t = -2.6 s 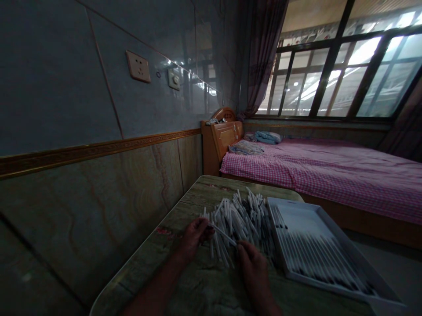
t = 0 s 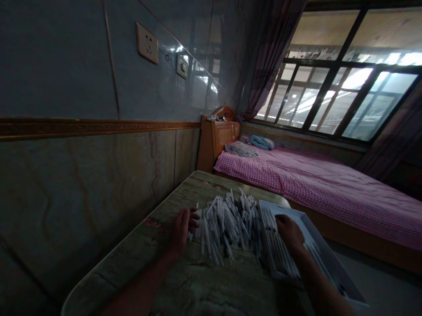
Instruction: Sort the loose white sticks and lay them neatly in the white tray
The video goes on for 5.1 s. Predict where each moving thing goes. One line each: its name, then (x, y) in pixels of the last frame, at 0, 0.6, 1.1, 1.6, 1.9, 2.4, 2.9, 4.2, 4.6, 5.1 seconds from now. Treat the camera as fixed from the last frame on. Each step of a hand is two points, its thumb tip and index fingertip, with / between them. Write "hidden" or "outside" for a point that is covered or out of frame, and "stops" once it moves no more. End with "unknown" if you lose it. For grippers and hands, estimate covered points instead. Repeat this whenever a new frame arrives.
white pen-like stick: hidden (196, 213) (206, 223) (200, 223) (197, 222) (194, 221) (196, 220) (201, 228) (206, 233) (209, 235)
left hand: (189, 208)/(196, 210) (203, 219)/(205, 224) (216, 233)/(218, 234) (212, 227)/(210, 228) (208, 224)/(207, 228) (200, 220)/(200, 223) (202, 218)/(202, 223) (214, 232)/(210, 229) (219, 239)/(216, 235) (220, 239)/(217, 235)
right hand: (269, 219)/(269, 216) (227, 226)/(228, 227) (219, 241)/(217, 242) (237, 260)/(235, 260) (240, 257)/(236, 261) (230, 257)/(228, 264) (230, 257)/(227, 263) (230, 251)/(227, 253) (230, 244)/(228, 242) (228, 243)/(226, 241)

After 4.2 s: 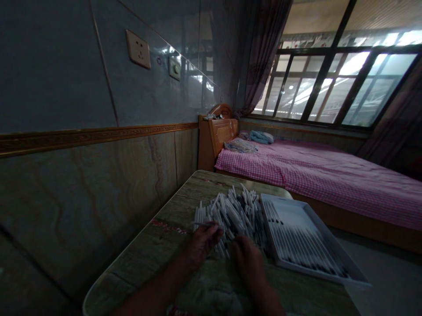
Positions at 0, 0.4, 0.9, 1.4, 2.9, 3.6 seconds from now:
white pen-like stick: (206, 225) (211, 229) (214, 230) stops
left hand: (218, 227)/(215, 225) (223, 233)/(220, 229) (224, 233)/(221, 230) (225, 234)/(222, 231) (227, 234)/(224, 236) (228, 237)/(225, 239)
right hand: (235, 244)/(233, 246) (235, 237)/(233, 236) (233, 236)/(231, 235) (233, 236)/(231, 235) (233, 243)/(228, 246) (233, 242)/(228, 252)

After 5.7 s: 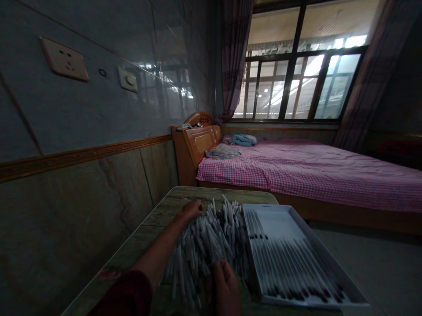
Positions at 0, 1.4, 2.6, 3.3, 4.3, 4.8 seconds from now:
white pen-like stick: (214, 248) (191, 257) (187, 262) (186, 267) (238, 236) (265, 222)
left hand: (204, 211)/(203, 208) (172, 251)/(174, 244) (171, 248)/(173, 249) (175, 255)/(177, 257) (138, 242)/(152, 237) (150, 241)/(158, 239)
right hand: (216, 261)/(212, 277) (204, 274)/(201, 269) (201, 279)/(200, 271) (203, 287)/(198, 276) (239, 243)/(240, 249) (272, 227)/(272, 233)

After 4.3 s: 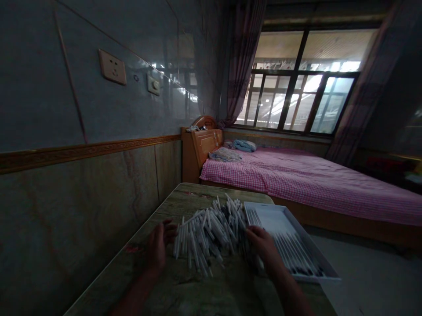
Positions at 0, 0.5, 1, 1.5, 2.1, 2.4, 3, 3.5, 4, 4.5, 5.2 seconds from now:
white pen-like stick: (243, 225) (264, 218) hidden hidden hidden hidden hidden hidden hidden hidden hidden
white pen-like stick: hidden hidden (178, 225) (184, 223) (183, 231) (181, 231) (182, 231) (179, 231) (181, 230) (193, 239) (190, 236)
left hand: (163, 222)/(170, 221) (171, 223)/(175, 224) (172, 226)/(176, 224) (179, 229)/(184, 227) (190, 232)/(194, 236) (189, 229)/(192, 234) (194, 232)/(192, 236) (190, 230)/(188, 234) (192, 231)/(191, 236) (208, 246)/(205, 249) (198, 237)/(195, 236)
right hand: (244, 229)/(244, 235) (269, 221)/(269, 227) (238, 216)/(235, 216) (211, 225)/(215, 225) (209, 242)/(205, 245) (228, 262)/(228, 266) (236, 269)/(232, 269) (230, 267)/(227, 270) (229, 268)/(225, 273) (222, 264)/(221, 268) (214, 263)/(208, 263)

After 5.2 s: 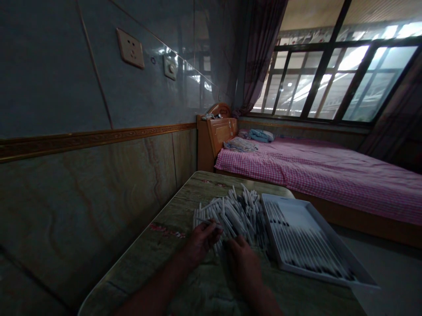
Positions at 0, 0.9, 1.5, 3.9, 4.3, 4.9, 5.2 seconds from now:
white pen-like stick: (208, 222) (209, 225) (213, 228) (218, 232) (217, 232) (216, 233) (223, 233)
left hand: (216, 224)/(213, 223) (220, 227)/(216, 226) (224, 233)/(221, 230) (230, 237)/(226, 237) (230, 238)/(226, 239) (229, 242)/(227, 243) (228, 243)/(229, 235)
right hand: (231, 249)/(225, 248) (234, 246)/(228, 246) (235, 241)/(232, 240) (234, 241)/(232, 251) (234, 242)/(232, 252) (234, 241)/(230, 253) (234, 239)/(236, 253)

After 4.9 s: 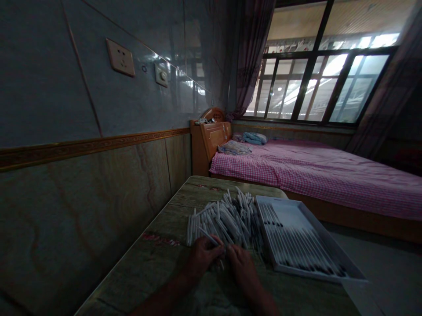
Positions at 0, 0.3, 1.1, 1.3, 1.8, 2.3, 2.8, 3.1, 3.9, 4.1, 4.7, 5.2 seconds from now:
white pen-like stick: (211, 238) (218, 237) (227, 228) (227, 228) (229, 230) (217, 231) (215, 234) (213, 235) (211, 245) (211, 246) (256, 221) (280, 213)
right hand: (229, 245)/(225, 258) (229, 243)/(232, 257) (234, 235)/(233, 245) (234, 236)/(233, 245) (235, 236)/(233, 242) (231, 242)/(229, 244) (229, 244)/(228, 249) (228, 245)/(227, 250) (226, 254)/(222, 258) (225, 256)/(228, 267) (260, 228)/(257, 234) (285, 219)/(284, 223)

